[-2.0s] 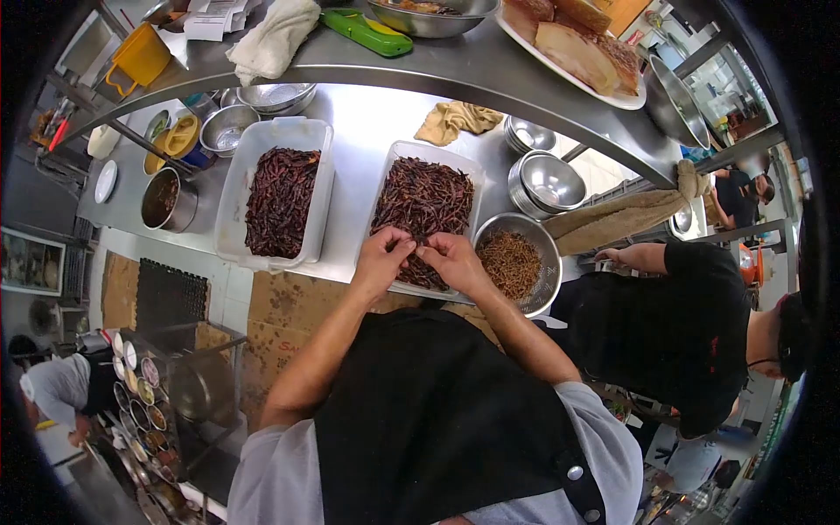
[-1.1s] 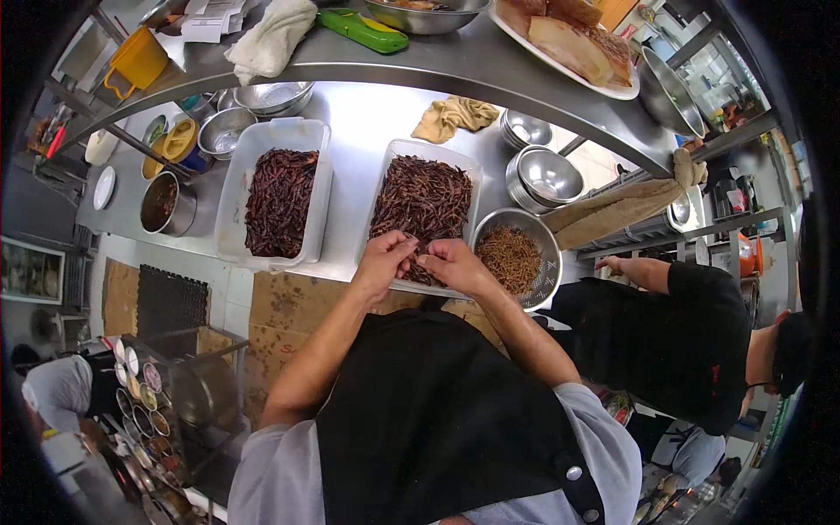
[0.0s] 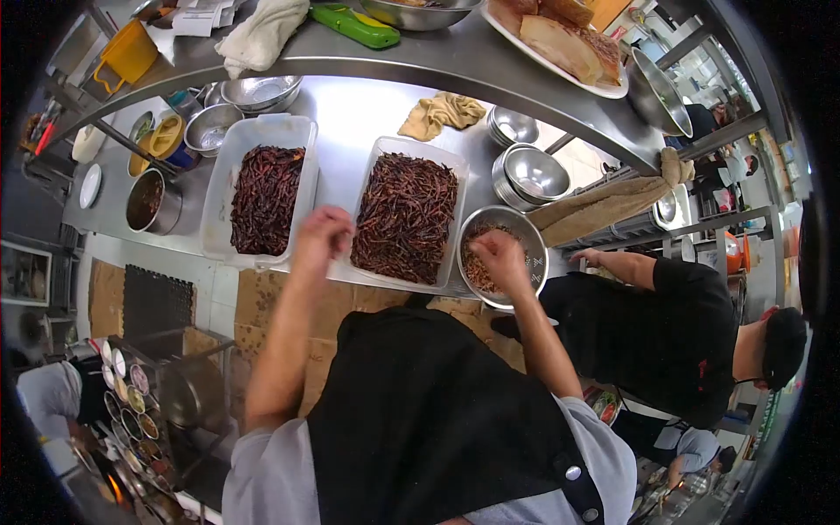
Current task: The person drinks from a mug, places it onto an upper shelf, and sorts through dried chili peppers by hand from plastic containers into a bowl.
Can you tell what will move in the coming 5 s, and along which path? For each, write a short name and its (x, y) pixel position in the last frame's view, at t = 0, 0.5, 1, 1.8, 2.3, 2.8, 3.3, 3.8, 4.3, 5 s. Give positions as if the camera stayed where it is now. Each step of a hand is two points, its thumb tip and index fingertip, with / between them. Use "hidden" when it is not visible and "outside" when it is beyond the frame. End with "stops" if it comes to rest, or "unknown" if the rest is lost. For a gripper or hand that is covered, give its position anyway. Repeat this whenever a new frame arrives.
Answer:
dried red chili peppers: (340, 239) (262, 201) hidden hidden hidden hidden hidden hidden hidden hidden
small bunch of dried red chilies: hidden hidden hidden (341, 262) (370, 262) (344, 281) (339, 290) (329, 303) (357, 287) (399, 245)
left hand: (342, 219)/(346, 222) (281, 209)/(272, 210) (279, 204)/(270, 206) (343, 257)/(351, 253) (372, 256)/(374, 256) (340, 267)/(351, 269) (338, 270)/(346, 269) (328, 281)/(331, 287) (355, 265)/(359, 268) (392, 227)/(399, 231)
right hand: (473, 250)/(476, 247) (417, 211)/(423, 206) (420, 211)/(427, 212) (408, 239)/(406, 235) (400, 256)/(403, 257) (484, 236)/(485, 234) (409, 270)/(410, 258) (401, 257)/(405, 253) (410, 238)/(412, 235) (422, 227)/(421, 232)

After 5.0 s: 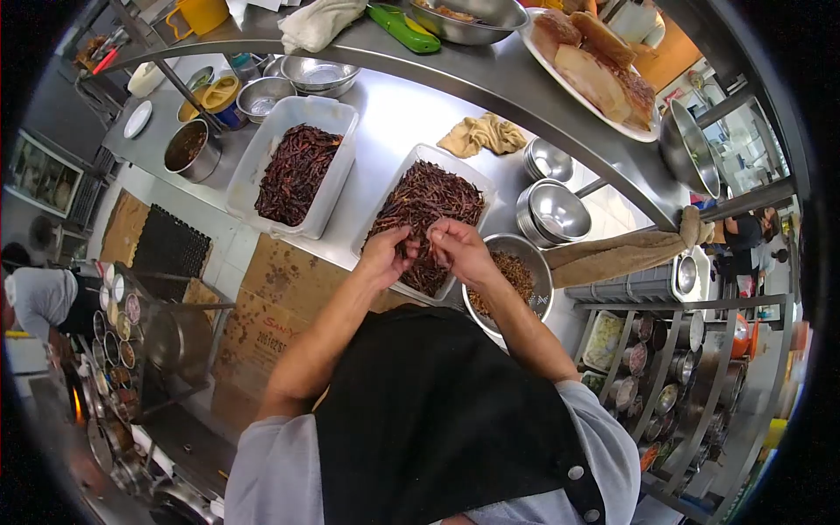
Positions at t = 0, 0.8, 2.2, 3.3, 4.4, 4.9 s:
small bunch of dried red chilies: (408, 247) (417, 244) (425, 247) (419, 248) (456, 269) (373, 231)
left hand: (406, 227)/(411, 233) (417, 243)/(423, 244) (419, 250)/(416, 250) (419, 236)/(427, 237) (457, 273)/(446, 271) (383, 229)/(375, 228)
right hand: (432, 233)/(430, 238) (421, 226)/(417, 229) (438, 234)/(438, 244) (456, 210)/(450, 211) (471, 270)/(469, 270) (506, 282)/(510, 285)

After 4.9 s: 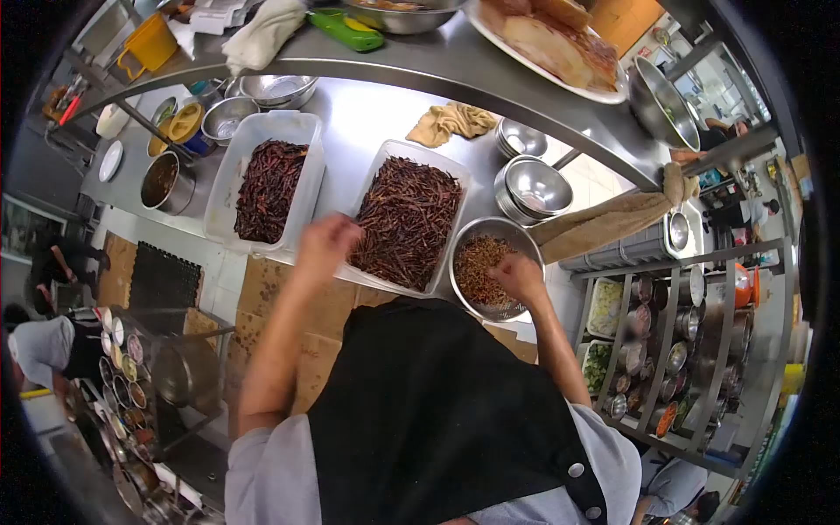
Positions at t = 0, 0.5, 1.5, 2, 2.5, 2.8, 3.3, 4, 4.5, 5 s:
small bunch of dried red chilies: (349, 236) (247, 209) hidden hidden hidden hidden hidden hidden hidden hidden
dried red chili peppers: hidden hidden (399, 230) (357, 241) (371, 243) (340, 232) (356, 248) (342, 258) (257, 204) hidden
left hand: (359, 233)/(351, 233) (259, 211)/(252, 209) (264, 210)/(259, 210) (350, 228)/(348, 240) (367, 246)/(368, 241) (353, 236)/(349, 241) (352, 255)/(348, 250) (342, 252)/(341, 247) (265, 201)/(261, 199) (261, 201)/(253, 205)
right hand: (494, 266)/(498, 268) (420, 209)/(427, 209) (399, 229)/(411, 231) (360, 246)/(371, 255) (364, 257)/(369, 263) (370, 265)/(373, 267) (365, 240)/(366, 246) (402, 246)/(398, 250) (456, 240)/(455, 236) (424, 214)/(424, 213)

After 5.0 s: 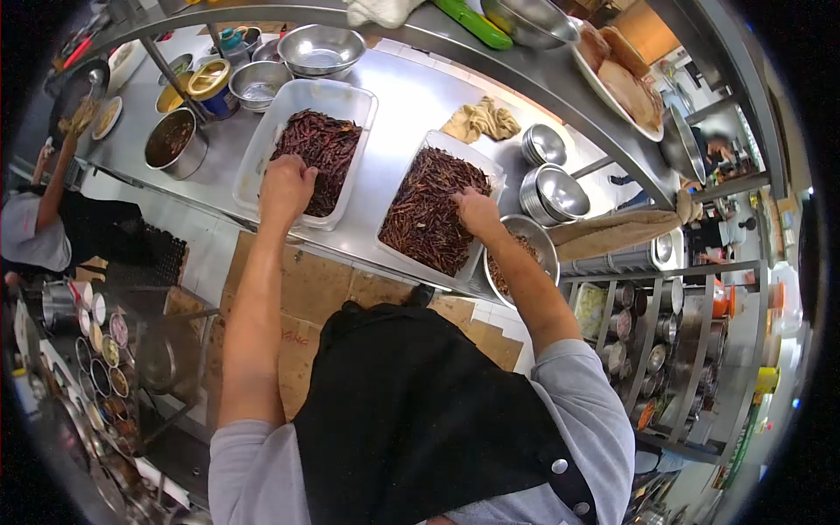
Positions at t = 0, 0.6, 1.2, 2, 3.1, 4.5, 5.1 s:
small bunch of dried red chilies: hidden hidden (445, 240) (459, 221) (445, 236) (466, 231) (513, 243)
left hand: (313, 169)/(301, 173) (315, 167)/(302, 172) (314, 166)/(301, 171) (468, 226)/(460, 215) (440, 221)/(442, 223) (466, 232)/(466, 239) (514, 246)/(507, 253)
right hand: (461, 205)/(460, 205) (466, 239)/(467, 233) (446, 249)/(450, 246) (466, 209)/(463, 217) (455, 230)/(451, 240) (481, 219)/(477, 229) (530, 236)/(524, 244)

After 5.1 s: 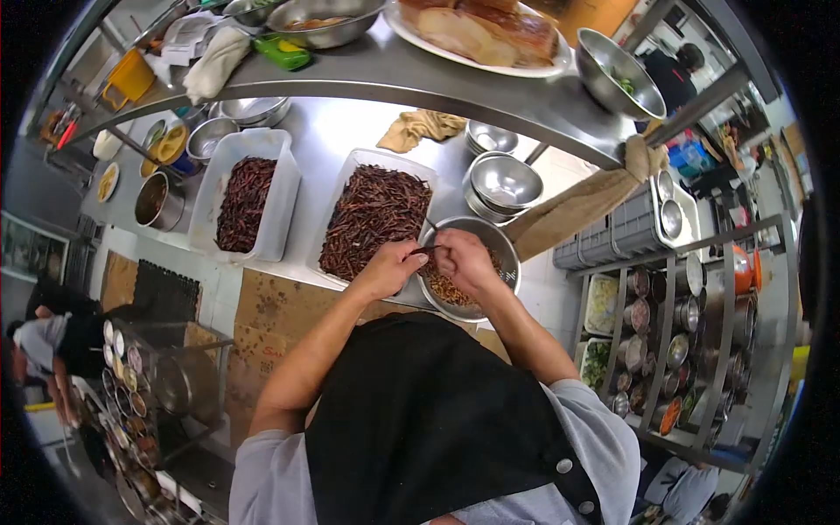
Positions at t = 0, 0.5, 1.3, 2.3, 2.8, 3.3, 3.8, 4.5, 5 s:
small bunch of dried red chilies: (423, 251) (445, 247) (415, 245) (228, 198) hidden hidden hidden hidden hidden
dried red chili pepper: hidden hidden hidden hidden (358, 238) (379, 267) (394, 289) hidden hidden
left hand: (424, 254)/(421, 262) (445, 245)/(450, 253) (416, 235)/(417, 240) (230, 192)/(234, 193) (302, 212)/(317, 199) (378, 266)/(381, 272) (391, 287)/(393, 290) (233, 231)/(231, 229) (227, 230)/(224, 227)
right hand: (441, 240)/(436, 250) (461, 263)/(463, 266) (471, 270)/(476, 265) (445, 263)/(447, 255) (369, 241)/(372, 240) (389, 275)/(388, 275) (400, 307)/(404, 305) (391, 274)/(399, 270) (381, 243)/(397, 245)

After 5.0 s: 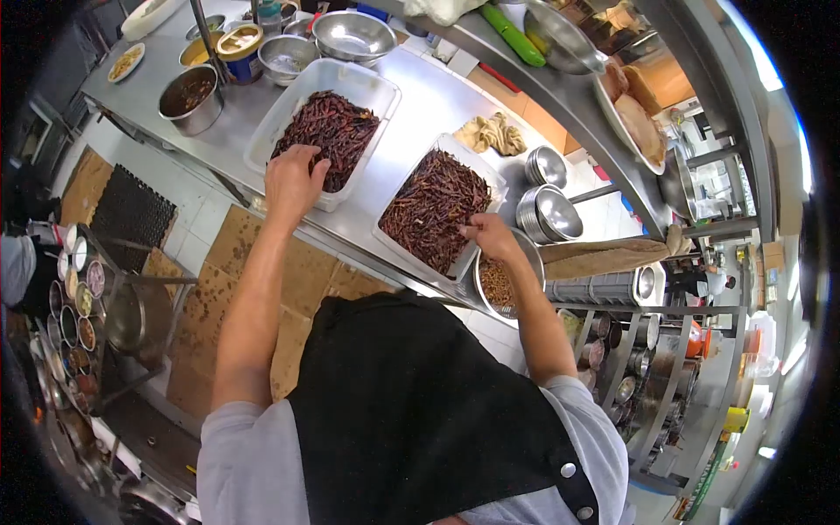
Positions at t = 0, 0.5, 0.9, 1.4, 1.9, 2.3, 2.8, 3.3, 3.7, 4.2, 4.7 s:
small bunch of dried red chilies: (466, 228) (466, 214) (464, 222) (445, 224) (455, 220) (427, 203) (449, 221) (453, 230) (445, 242) (448, 233) (463, 238)
left hand: (327, 159)/(321, 153) (460, 207)/(466, 211) (458, 209)/(464, 213) (432, 210)/(440, 206) (446, 208)/(453, 202) (422, 199)/(429, 197) (454, 214)/(454, 220) (456, 220)/(455, 229) (443, 227)/(448, 229) (456, 228)/(454, 229) (463, 235)/(460, 238)
right hand: (461, 230)/(475, 236) (473, 208)/(475, 219) (468, 224)/(463, 226) (464, 222)/(463, 233) (454, 224)/(461, 238) (460, 227)/(463, 239) (462, 238)/(468, 246) (460, 236)/(464, 241) (474, 227)/(472, 236) (479, 221)/(480, 234) (468, 241)/(472, 247)

